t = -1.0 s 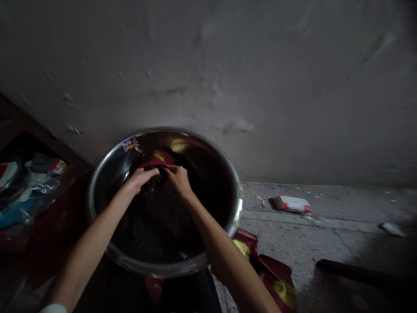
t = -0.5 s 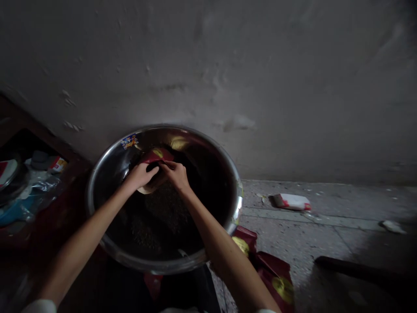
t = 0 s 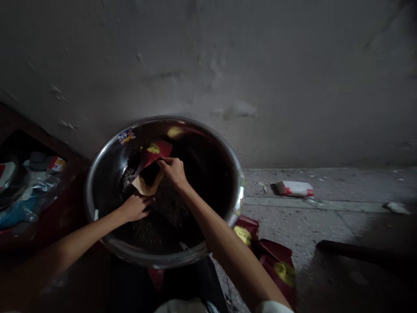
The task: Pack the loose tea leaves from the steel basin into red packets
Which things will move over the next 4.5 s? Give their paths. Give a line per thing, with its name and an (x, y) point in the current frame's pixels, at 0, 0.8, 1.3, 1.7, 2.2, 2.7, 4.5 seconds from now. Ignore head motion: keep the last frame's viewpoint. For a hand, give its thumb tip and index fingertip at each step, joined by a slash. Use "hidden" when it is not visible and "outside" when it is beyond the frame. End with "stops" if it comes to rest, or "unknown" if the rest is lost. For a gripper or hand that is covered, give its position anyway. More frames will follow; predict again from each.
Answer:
red tea packet with gold label: (152, 165) (150, 166) (150, 165) (152, 157) (152, 164) (152, 165) (138, 160)
left hand: (150, 210)/(153, 200) (158, 237)/(155, 206) (155, 212)/(157, 199) (156, 173)/(159, 167) (167, 232)/(173, 209) (173, 235)/(180, 213) (112, 131)/(124, 139)
right hand: (157, 160)/(157, 167) (157, 162)/(155, 164) (155, 165)/(154, 167) (158, 160)/(156, 163) (158, 159)/(157, 163) (157, 160)/(157, 165) (147, 152)/(144, 154)

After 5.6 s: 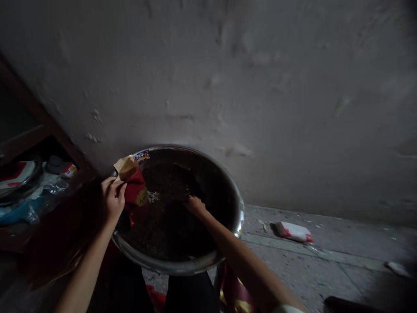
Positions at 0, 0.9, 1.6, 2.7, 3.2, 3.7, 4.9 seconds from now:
red tea packet with gold label: (133, 184) (140, 185) (147, 184) hidden (124, 189) (135, 184) (152, 189)
left hand: (124, 184)/(122, 181) (132, 198)/(132, 195) (138, 197)/(135, 186) unknown
right hand: (185, 201)/(185, 198) (152, 186)/(150, 179) (166, 174)/(169, 171) (150, 159)/(150, 155) (155, 227)/(168, 209) (155, 233)/(157, 214) (152, 160)/(154, 156)

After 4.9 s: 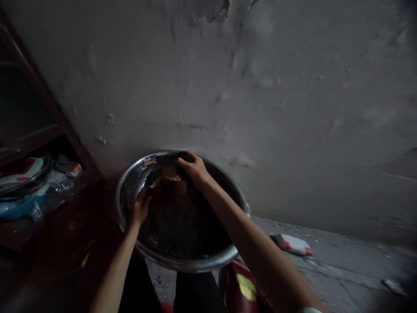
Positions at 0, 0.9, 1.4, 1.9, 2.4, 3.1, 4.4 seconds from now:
red tea packet with gold label: (166, 190) (153, 189) (151, 188) stops
left hand: (149, 196)/(151, 190) (138, 193)/(141, 200) (135, 191)/(137, 199) (136, 191)/(139, 198) (137, 192)/(137, 187) (136, 192)/(138, 192) (141, 187)/(139, 191)
right hand: (175, 160)/(175, 157) (162, 173)/(155, 170) (171, 205)/(176, 195) (175, 204)/(175, 199) (149, 168)/(151, 160) (152, 162)/(153, 158) (179, 178)/(180, 173)

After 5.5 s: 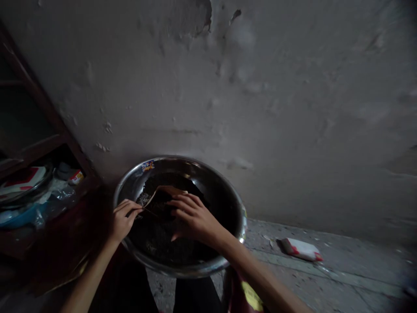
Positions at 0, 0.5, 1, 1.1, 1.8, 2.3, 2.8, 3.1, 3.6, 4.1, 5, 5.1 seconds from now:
red tea packet with gold label: (160, 209) (160, 209) (164, 229) (165, 229) (163, 230) (165, 232) (163, 233) (162, 232) (162, 231) (159, 230) (145, 213) (146, 214)
right hand: (170, 227)/(172, 214) (174, 213)/(175, 216) (174, 264)/(181, 265) (169, 271)/(176, 269) (168, 248)/(167, 246) (176, 275)/(168, 267) (157, 266)/(151, 250) (155, 259)/(149, 253) (153, 256)/(147, 256) (162, 256)/(153, 251) (176, 220)/(175, 194) (170, 224)/(169, 199)

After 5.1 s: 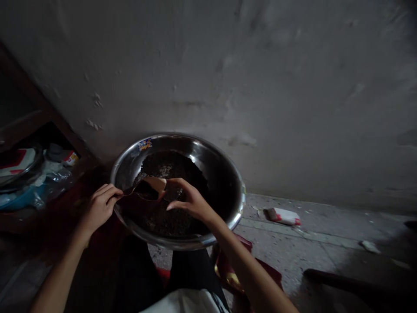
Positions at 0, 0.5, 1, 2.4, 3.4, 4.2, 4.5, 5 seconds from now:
red tea packet with gold label: (143, 197) (147, 205) (150, 213) (153, 208) (150, 211) (148, 208) stops
left hand: (118, 194)/(123, 197) (127, 206)/(128, 214) (136, 216)/(143, 221) (146, 217)/(158, 214) (140, 217)/(148, 218) (141, 222)/(151, 220) stops
right hand: (168, 208)/(167, 181) (165, 204)/(163, 207) (157, 220)/(154, 203) (175, 216)/(170, 223) (162, 218)/(161, 222) (155, 222)/(154, 225) (158, 224)/(156, 229) (173, 222)/(164, 221)

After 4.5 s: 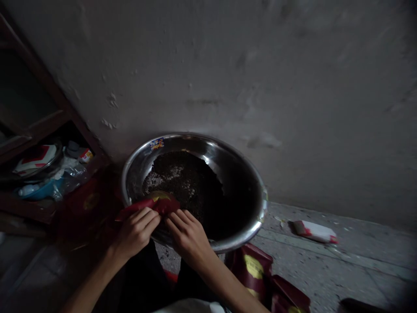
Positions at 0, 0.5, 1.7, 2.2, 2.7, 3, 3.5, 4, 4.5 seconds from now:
red tea packet with gold label: (157, 205) (158, 205) (158, 204) (157, 203) (162, 207) (164, 206) (166, 206) (164, 206) (159, 197)
left hand: (151, 221)/(162, 220) (153, 219)/(162, 218) (162, 213)/(169, 219) (154, 212)/(164, 214) (163, 217)/(164, 221) (169, 220)/(168, 224) (169, 217)/(170, 220) (155, 217)/(165, 216) (143, 195)/(156, 195)
right hand: (168, 222)/(165, 228) (183, 222)/(174, 220) (179, 217)/(170, 220) (178, 218)/(172, 218) (186, 228)/(190, 224) (183, 232)/(187, 229) (189, 235)/(180, 230) (189, 235)/(179, 227) (175, 208)/(166, 206)

